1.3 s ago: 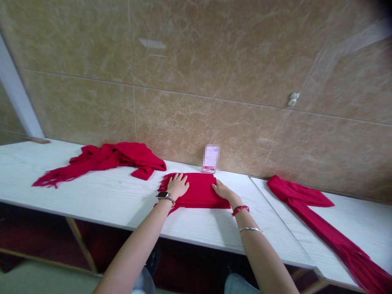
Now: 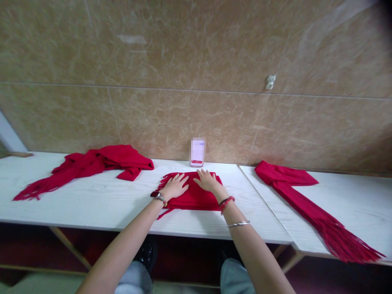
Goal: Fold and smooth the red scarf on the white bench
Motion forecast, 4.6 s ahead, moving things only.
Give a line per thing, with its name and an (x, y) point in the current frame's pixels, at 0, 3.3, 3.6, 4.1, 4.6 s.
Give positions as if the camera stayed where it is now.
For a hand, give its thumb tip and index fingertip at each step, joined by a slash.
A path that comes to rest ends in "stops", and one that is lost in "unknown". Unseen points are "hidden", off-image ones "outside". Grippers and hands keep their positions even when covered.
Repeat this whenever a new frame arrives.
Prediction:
left hand: (189, 186)/(188, 177) (162, 181)/(162, 177) (160, 180)/(161, 179) stops
right hand: (194, 179)/(197, 171) (178, 196)/(168, 185) (180, 189)/(175, 184) (180, 191)/(178, 190) (184, 186)/(180, 184)

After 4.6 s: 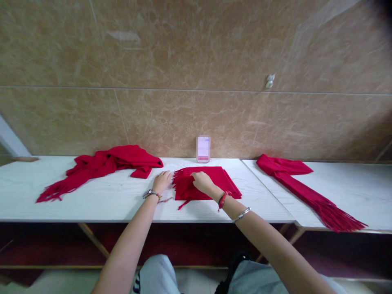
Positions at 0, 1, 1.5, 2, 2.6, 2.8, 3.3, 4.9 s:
red fringed scarf: (207, 181) (205, 186) (207, 182) (209, 181) (210, 181) (221, 180) (218, 183) (172, 186)
left hand: (171, 174)/(172, 175) (181, 176)/(185, 172) (186, 182)/(190, 176) (183, 181)/(184, 173) (206, 144)/(211, 140) (243, 142)/(249, 139) (210, 177)/(209, 171) (204, 177)/(202, 172)

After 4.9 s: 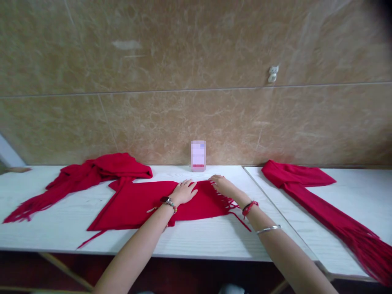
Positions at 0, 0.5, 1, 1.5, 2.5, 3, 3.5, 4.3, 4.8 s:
red fringed scarf: (158, 202) (157, 201) (156, 202) (157, 201) (150, 201) (151, 201) (152, 201) (193, 198) (190, 198)
left hand: (196, 191)/(196, 184) (197, 191)/(196, 185) (197, 191)/(196, 185) (196, 191)/(196, 185) (193, 190)/(193, 183) (193, 190)/(193, 183) (194, 191)/(192, 182) (177, 182)/(174, 176) (148, 189)/(153, 181)
right hand: (215, 183)/(209, 181) (221, 182)/(216, 178) (222, 184)/(220, 182) (228, 189)/(221, 185) (242, 202)/(239, 206) (237, 198)/(236, 203) (210, 196)/(207, 191) (208, 195)/(205, 185) (210, 193)/(208, 182)

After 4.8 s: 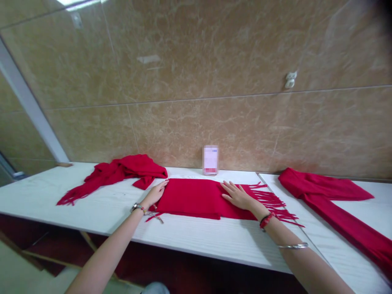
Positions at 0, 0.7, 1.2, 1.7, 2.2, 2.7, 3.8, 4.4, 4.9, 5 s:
red fringed scarf: (202, 198) (201, 199) (198, 200) (178, 204) (175, 205) (169, 206) (179, 206) (167, 202) stops
left hand: (165, 187)/(169, 180) (165, 194)/(167, 186) (158, 195)/(159, 188) (124, 191)/(123, 185) (129, 196)/(128, 190) (121, 192)/(122, 186) (134, 197)/(137, 189) (133, 194)/(137, 187) (146, 189)/(149, 183) (152, 188)/(154, 182)
right hand: (222, 196)/(220, 184) (225, 197)/(221, 189) (228, 199)/(222, 193) (233, 201)/(226, 195) (224, 203)/(218, 194) (232, 203)/(229, 191) (141, 201)/(146, 191) (234, 204)/(230, 195) (231, 196)/(229, 188) (222, 196)/(221, 187)

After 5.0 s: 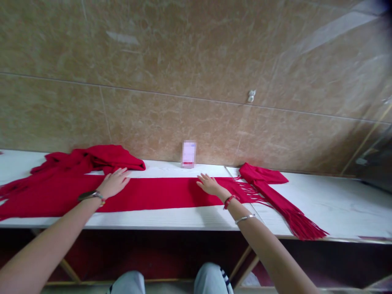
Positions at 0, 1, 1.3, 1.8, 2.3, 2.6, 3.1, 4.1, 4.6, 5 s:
left hand: (129, 180)/(131, 175) (137, 189)/(143, 183) (136, 189)/(143, 182) (137, 189)/(143, 182) (138, 189)/(143, 182) (138, 190)/(143, 183) (138, 190)/(144, 183) (138, 182)/(139, 181) (127, 177)/(130, 176) (114, 202)/(127, 197)
right hand: (198, 185)/(197, 178) (221, 184)/(220, 179) (185, 197)/(183, 187) (241, 196)/(235, 191) (155, 201)/(155, 190) (186, 200)/(183, 190) (231, 194)/(225, 189) (220, 182)/(217, 180) (231, 178)/(229, 179) unknown

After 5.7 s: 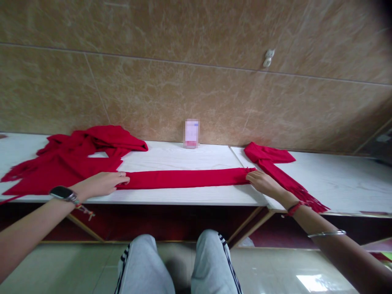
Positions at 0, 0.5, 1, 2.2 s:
left hand: (115, 186)/(129, 183) (168, 177)/(172, 174) (185, 184)/(192, 176) (183, 184)/(192, 178)
right hand: (249, 180)/(247, 183) (253, 181)/(246, 182) (226, 172)/(221, 167) (206, 180)/(202, 171)

